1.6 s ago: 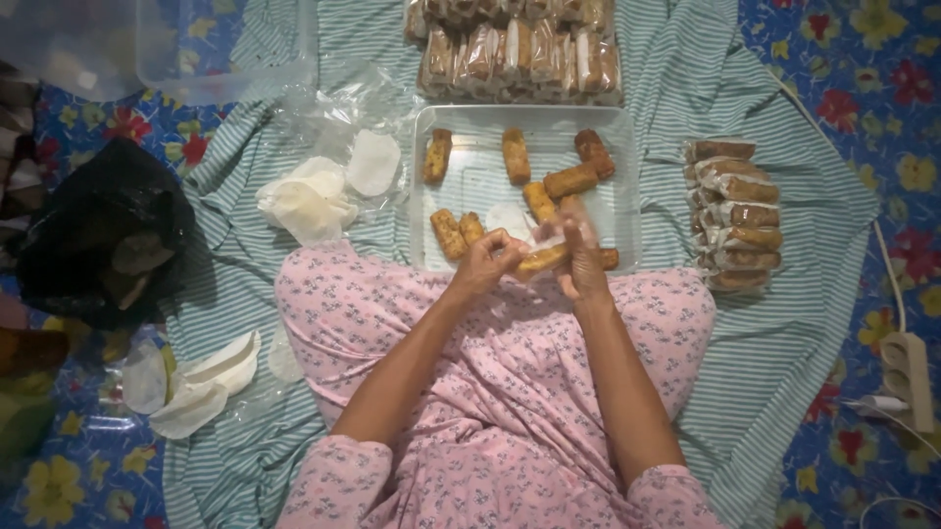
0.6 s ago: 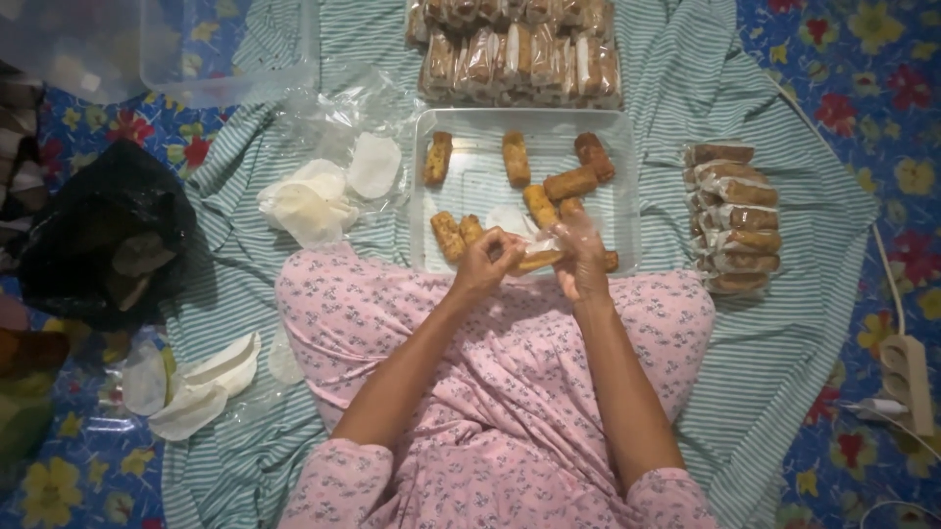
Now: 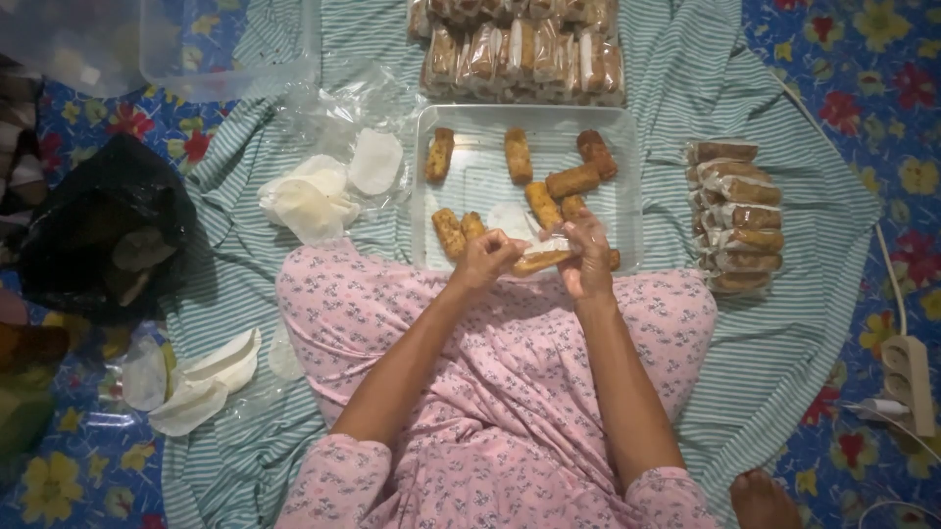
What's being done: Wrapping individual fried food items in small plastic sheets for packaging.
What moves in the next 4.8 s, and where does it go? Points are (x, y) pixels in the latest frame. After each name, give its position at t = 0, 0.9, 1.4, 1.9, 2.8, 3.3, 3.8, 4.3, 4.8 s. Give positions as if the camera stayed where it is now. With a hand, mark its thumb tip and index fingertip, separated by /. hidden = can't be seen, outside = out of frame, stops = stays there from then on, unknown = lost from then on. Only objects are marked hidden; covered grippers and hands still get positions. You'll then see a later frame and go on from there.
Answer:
fried roll with white liner in clear plastic wrapper: (543, 257) (544, 257) (541, 254) (536, 252) (506, 248) (510, 251) (515, 244) (512, 244) (521, 247)
left hand: (521, 247)/(508, 254) (521, 249)/(507, 249) (518, 249)/(500, 248) (511, 240)/(495, 241) (500, 231)/(491, 230) (506, 232)/(503, 229) (492, 218)/(491, 217) (518, 250)/(503, 213) (517, 245)/(510, 228)
right hand: (562, 224)/(580, 208) (575, 226)/(602, 206) (586, 222)/(616, 207) (595, 220)/(621, 210) (515, 261)/(509, 219) (523, 261)/(518, 236) (525, 259)/(522, 231) (517, 261)/(520, 236) (532, 277)/(528, 242)

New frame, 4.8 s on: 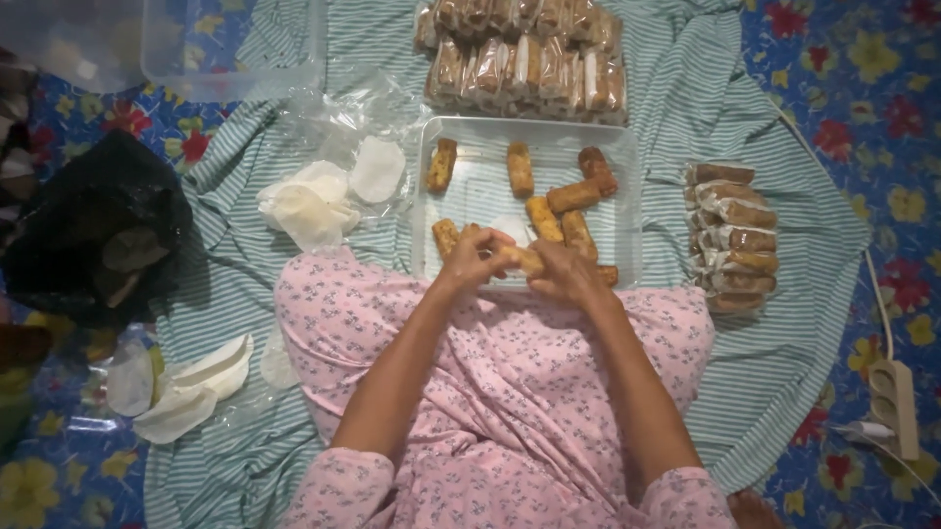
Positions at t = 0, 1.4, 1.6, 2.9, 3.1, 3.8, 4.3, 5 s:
fried roll with white liner in clear plastic wrapper: (522, 260) (517, 244) (519, 240) (512, 254) (515, 250) stops
left hand: (520, 259)/(513, 241) (517, 241)/(514, 212) (509, 229)/(501, 204) (514, 242)/(500, 221) (514, 245)/(510, 225) (520, 261)/(515, 225) (521, 274)/(512, 226) (512, 269)/(515, 222)
right hand: (531, 290)/(529, 255) (510, 278)/(511, 237) (499, 270)/(510, 244) (524, 245)/(516, 232) (522, 245)/(528, 236) (524, 249)/(530, 243) (521, 253)/(529, 247) (519, 255)/(522, 241)

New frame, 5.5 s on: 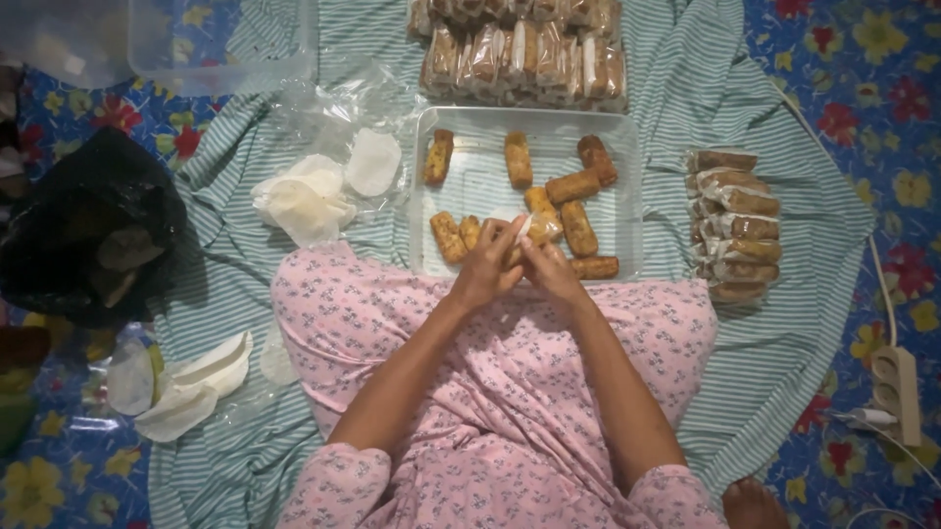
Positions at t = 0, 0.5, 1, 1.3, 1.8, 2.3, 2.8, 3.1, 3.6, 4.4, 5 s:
fried roll with white liner in clear plastic wrapper: (525, 240) (551, 230) (568, 224) (573, 224) (571, 224) (570, 223) (568, 226) (568, 226) (574, 224) stops
left hand: (523, 269)/(526, 219) (520, 269)/(526, 222) (501, 257)/(509, 213) (498, 238)/(502, 227) (520, 246)/(523, 231) (531, 258)/(524, 238) (537, 264)/(524, 245) (537, 266)/(527, 247) (533, 259)/(518, 251) (502, 225)/(501, 226) (510, 231)/(506, 223)
right hand: (519, 236)/(507, 236) (560, 215)/(544, 210) (589, 209)/(565, 203) (598, 208)/(571, 201) (592, 210)/(567, 203) (593, 210)/(567, 202) (589, 210)/(564, 202) (591, 209)/(565, 203) (596, 209)/(572, 204) (604, 205)/(584, 203) (605, 206)/(585, 205)

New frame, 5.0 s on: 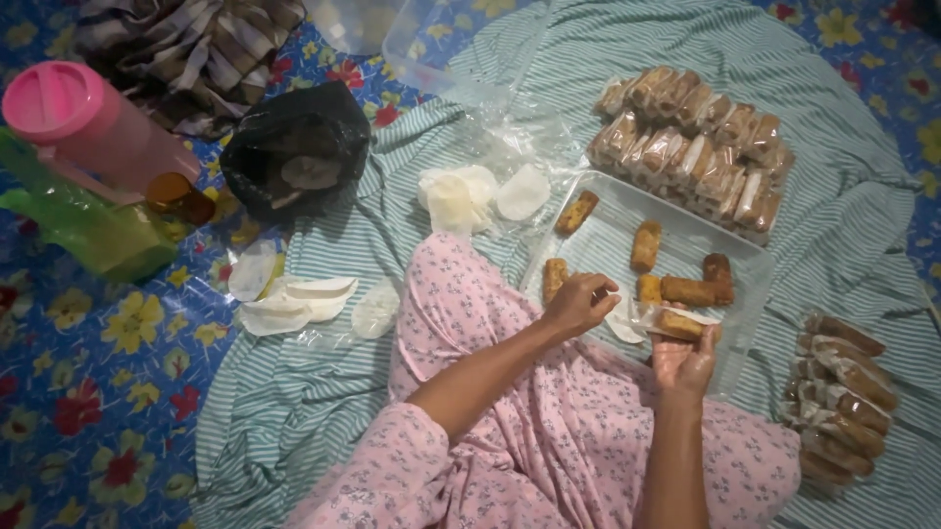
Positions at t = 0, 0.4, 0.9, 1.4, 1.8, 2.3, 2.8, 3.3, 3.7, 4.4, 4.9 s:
fried roll with white liner in clear plastic wrapper: (684, 325) (682, 325) (683, 325) (683, 326) (683, 326) (683, 326) (681, 325) (679, 325) (676, 324) stops
left hand: (619, 300)/(618, 291) (623, 300)/(608, 304) (611, 299)/(616, 291) (615, 294)/(606, 295) (609, 294)/(604, 294) (612, 297)/(599, 300) (603, 293)/(597, 296) (619, 303)/(611, 295) (624, 320)/(621, 304) (619, 318)/(623, 302) (598, 301)/(615, 253)
right hand: (717, 319)/(696, 310) (717, 319)/(694, 307) (717, 318)/(693, 308) (718, 318)/(692, 308) (719, 317)/(692, 308) (717, 317)/(693, 306) (712, 319)/(690, 311) (710, 320)/(687, 308) (705, 321)/(686, 308) (695, 314)/(669, 299) (699, 323)/(677, 309)

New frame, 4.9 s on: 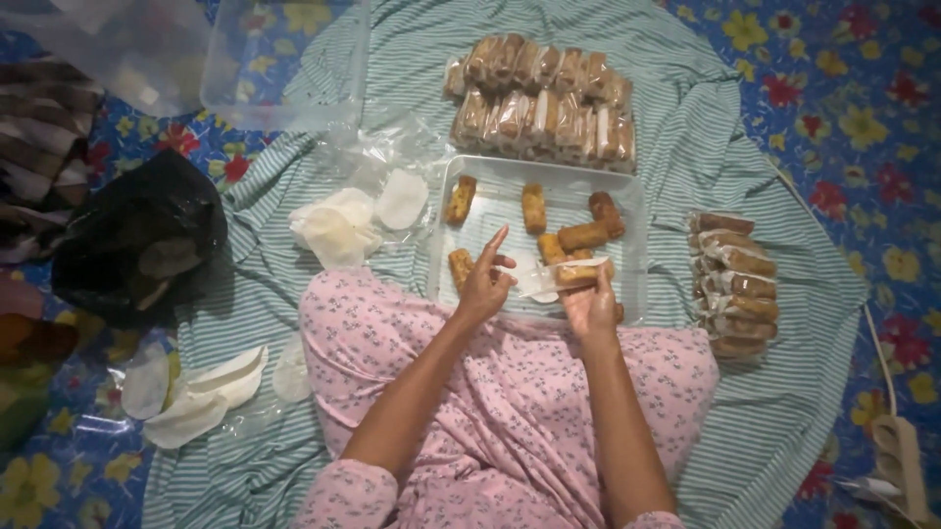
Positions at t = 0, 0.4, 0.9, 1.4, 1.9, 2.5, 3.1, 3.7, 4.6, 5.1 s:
fried roll with white liner in clear plastic wrapper: (581, 272) (599, 315) (609, 299) (570, 262) (566, 259) (565, 268) (566, 266) (587, 259) (562, 264) (549, 272)
left hand: (505, 277)/(504, 226) (516, 271)/(505, 232) (553, 231)/(558, 206) (523, 261)/(520, 252) (526, 275)/(527, 270) (526, 283)/(532, 267) (527, 279)/(529, 273) (518, 256)/(514, 262) (526, 265)/(534, 282) (533, 280)/(531, 289)
right hand: (604, 261)/(583, 254) (629, 306)/(606, 291) (636, 288)/(615, 274) (591, 247)/(571, 243) (594, 241)/(566, 238) (595, 251)/(565, 246) (597, 248)/(566, 244) (621, 252)/(594, 238) (591, 248)/(563, 243) (574, 253)/(552, 250)

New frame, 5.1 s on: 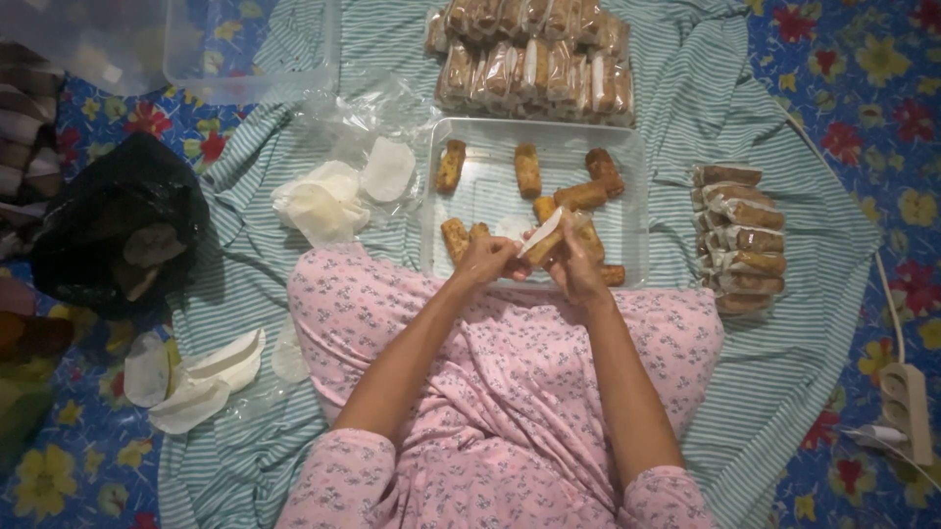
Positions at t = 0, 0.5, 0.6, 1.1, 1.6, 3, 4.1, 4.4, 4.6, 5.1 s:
fried roll with white liner in clear plastic wrapper: (544, 240) (539, 242) (538, 242) (538, 241) (534, 241) (522, 253) stops
left hand: (527, 249)/(527, 258) (521, 244)/(526, 254) (520, 246)/(526, 253) (538, 261)/(534, 249) (536, 265)/(530, 250) (509, 227)/(510, 211) (518, 233)/(518, 217) (514, 227)/(521, 216) (509, 217)/(510, 216) (498, 213)/(508, 218)
right hand: (569, 218)/(547, 216) (557, 221)/(538, 213) (559, 221)/(537, 215) (549, 228)/(530, 220) (547, 226)/(525, 220) (529, 241)/(535, 232) (538, 238)/(526, 231) stops

